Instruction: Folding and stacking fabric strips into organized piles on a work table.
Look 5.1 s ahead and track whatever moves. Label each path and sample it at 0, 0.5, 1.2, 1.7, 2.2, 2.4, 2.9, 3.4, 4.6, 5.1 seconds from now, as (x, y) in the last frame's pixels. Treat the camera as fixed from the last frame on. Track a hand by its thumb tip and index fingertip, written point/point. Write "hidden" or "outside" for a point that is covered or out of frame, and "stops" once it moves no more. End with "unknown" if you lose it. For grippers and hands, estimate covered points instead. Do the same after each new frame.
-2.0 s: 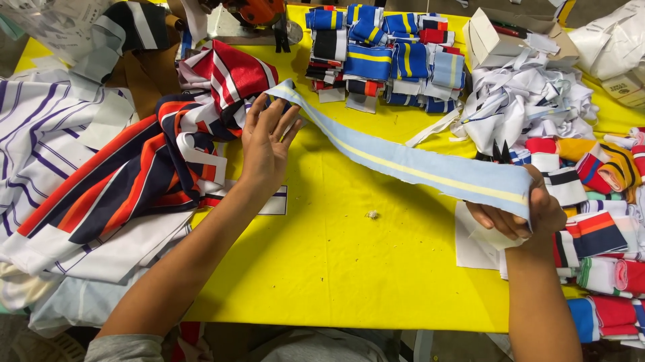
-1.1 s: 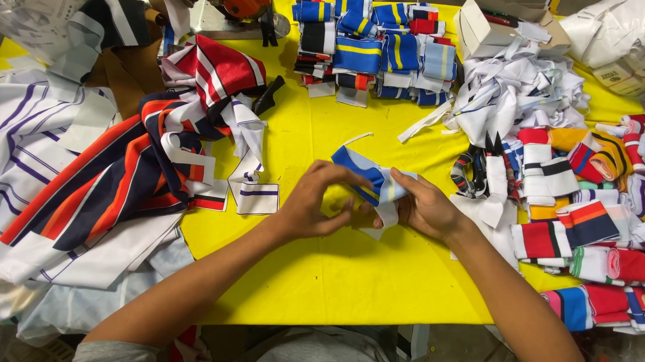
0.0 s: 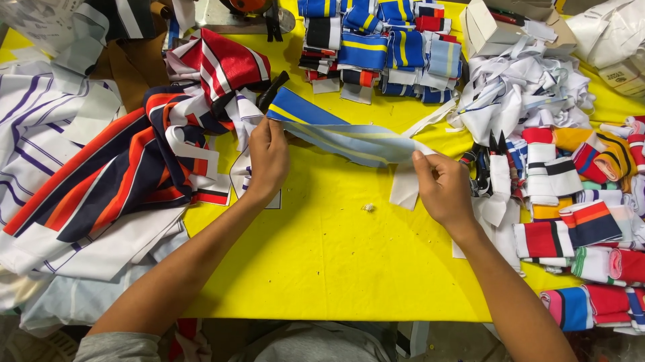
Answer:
blue fabric strip with yellow stripes: (338, 136) (327, 145) (321, 140) (336, 149) (325, 154) (326, 153) (324, 152) (326, 148) (340, 160) (341, 159)
left hand: (273, 121)/(292, 118) (300, 118)/(317, 119) (252, 123)/(280, 124) (246, 114)/(273, 108) (260, 111)/(282, 109) (261, 113)/(286, 111) (263, 116)/(285, 116) (262, 116)/(283, 116) (270, 120)/(277, 94) (274, 121)/(281, 95)
right hand: (416, 149)/(418, 183) (381, 166)/(372, 134) (398, 176)/(407, 163) (428, 168)/(413, 187) (380, 171)/(379, 151) (372, 158)/(368, 136) (383, 151)/(390, 154) (379, 156)/(384, 148) (421, 222)/(416, 216) (421, 234)/(417, 222)

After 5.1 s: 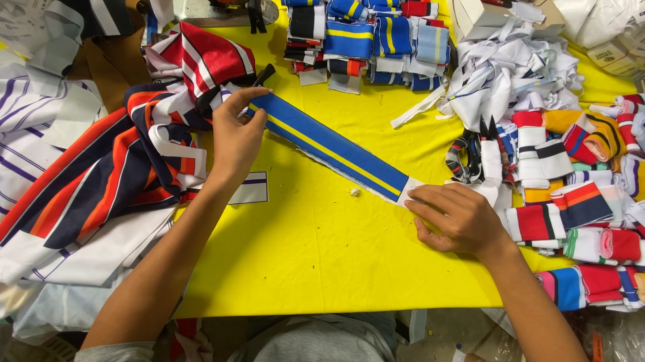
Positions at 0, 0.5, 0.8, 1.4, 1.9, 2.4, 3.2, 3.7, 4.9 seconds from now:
blue fabric strip with yellow stripes: (331, 149) (326, 148) (363, 172) (369, 180) (375, 179) (351, 163) (353, 164) (344, 157) (342, 164)
left hand: (260, 113)/(266, 85) (265, 113)/(242, 76) (347, 174)/(353, 143) (348, 187)/(351, 155) (342, 169)/(331, 154) (314, 142)/(308, 138) (332, 157)/(319, 149) (324, 148)/(315, 147) (334, 165)/(343, 156)
right hand: (414, 221)/(410, 209) (409, 218)/(407, 204) (372, 184)/(369, 163) (407, 186)/(405, 186) (415, 211)/(412, 201) (398, 209)/(397, 199) (387, 181)/(391, 175) (386, 173)/(389, 172) (349, 160)/(355, 143)

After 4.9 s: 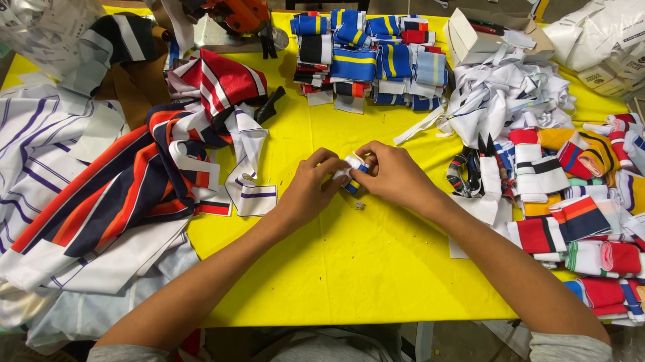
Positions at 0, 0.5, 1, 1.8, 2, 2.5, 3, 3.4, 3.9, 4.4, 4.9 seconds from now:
blue fabric strip with yellow stripes: (352, 173) (353, 172) (318, 17) (296, 21) (285, 22) (251, 57) (251, 57) (251, 57) (242, 65) (249, 74) (260, 90)
white fabric strip with purple stripe: (248, 161) (248, 161) (248, 161) (248, 161) (248, 161) (243, 162) (341, 137) (383, 165) (360, 181) (363, 169) (363, 169)
left hand: (341, 178)/(349, 169) (346, 183)/(347, 166) (331, 160)/(327, 154) (336, 172)/(335, 162) (339, 175)/(337, 165) (339, 191)/(331, 186) (328, 162)/(305, 110) (356, 188)/(361, 156) (342, 193)/(336, 179) (296, 153)/(299, 155) (270, 127)/(277, 114)
right hand: (355, 173)/(361, 157) (355, 175)/(360, 164) (337, 31)/(340, 17) (319, 26)/(322, 19) (316, 39)/(314, 29) (243, 138)/(249, 129) (410, 122)/(395, 129) (381, 174)/(378, 177) (267, 79)/(269, 65) (272, 72)/(270, 74) (303, 73)/(294, 76)

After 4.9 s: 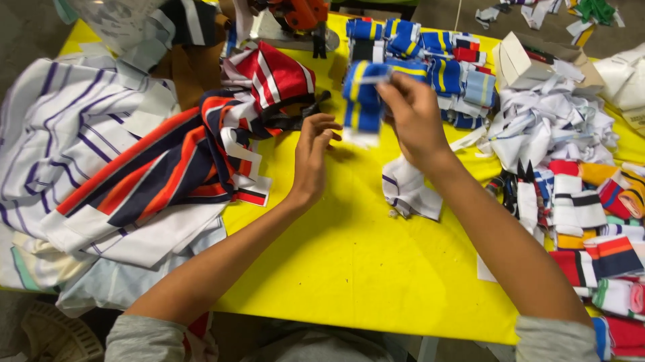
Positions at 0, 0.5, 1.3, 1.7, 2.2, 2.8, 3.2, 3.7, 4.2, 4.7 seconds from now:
blue fabric strip with yellow stripes: (364, 101) (402, 174) (395, 168) (399, 171) (397, 172) (398, 174) (521, 57) (487, 89) (493, 91) (493, 91)
white fabric strip with purple stripe: (409, 189) (409, 189) (409, 189) (409, 189) (409, 189) (409, 189) (409, 189) (415, 190) (408, 183) (430, 182)
left hand: (327, 130)/(333, 119) (387, 169)/(384, 172) (380, 161)/(384, 147) (384, 186)/(400, 157) (376, 188)/(390, 151) (386, 188)/(389, 147) (389, 178)/(387, 156) (400, 209)/(400, 186) (381, 178)/(386, 169) (396, 181)/(392, 164)
right hand: (373, 83)/(362, 84) (403, 170)/(390, 161) (392, 181)/(393, 160) (406, 182)/(400, 156) (388, 180)/(413, 141) (398, 178)/(400, 167) (524, 52)/(533, 50) (475, 103)/(484, 87) (419, 192)/(420, 182) (486, 171)/(468, 164)

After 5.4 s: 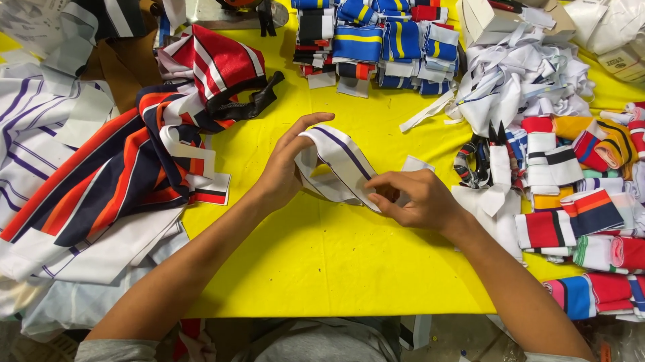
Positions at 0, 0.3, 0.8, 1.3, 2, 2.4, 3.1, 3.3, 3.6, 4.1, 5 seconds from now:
white fabric strip with purple stripe: (343, 163) (349, 175) (371, 184) (396, 167) (396, 167) (399, 167) (401, 144) (401, 144) (401, 137) (373, 137) (376, 151)
left hand: (310, 137)/(328, 116) (340, 169)/(356, 141) (367, 191)/(368, 143) (368, 208)/(369, 196) (368, 205)/(365, 210) (361, 207)/(358, 217) (341, 173)/(343, 193) (341, 181)/(339, 192) (328, 169)/(317, 156) (300, 143)/(299, 116) (319, 150)/(316, 123)
right hand: (371, 193)/(367, 187) (357, 202)/(368, 183) (377, 176)/(385, 172) (458, 134)/(453, 127) (459, 129)/(445, 125) (476, 120)/(462, 117) (484, 111)/(475, 105) (480, 110)/(477, 102) (476, 112)/(476, 102) (444, 125)/(460, 117) (438, 139)/(441, 132)

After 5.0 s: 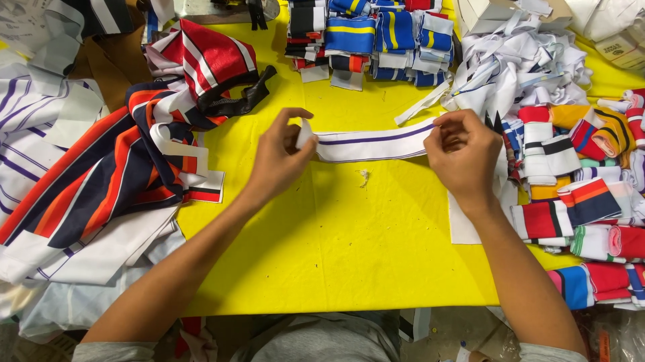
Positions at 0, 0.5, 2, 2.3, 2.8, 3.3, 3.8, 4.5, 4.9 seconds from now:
white fabric strip with purple stripe: (369, 144) (356, 153) (344, 166) (350, 146) (355, 150) (352, 156) (359, 167) stops
left hand: (313, 145)/(309, 117) (349, 178)/(348, 146) (310, 149)/(311, 122) (313, 140)/(305, 111) (325, 150)/(321, 122) (355, 176)/(352, 140) (346, 175)/(347, 140) (342, 175)/(349, 158) (354, 178)/(354, 162)
right hand: (433, 131)/(436, 123) (350, 176)/(357, 166) (356, 177)/(358, 188) (376, 150)/(379, 152) (380, 149)/(384, 144) (359, 176)/(352, 163) (360, 176)/(362, 162) (366, 170)/(367, 161) (361, 174)/(368, 165)

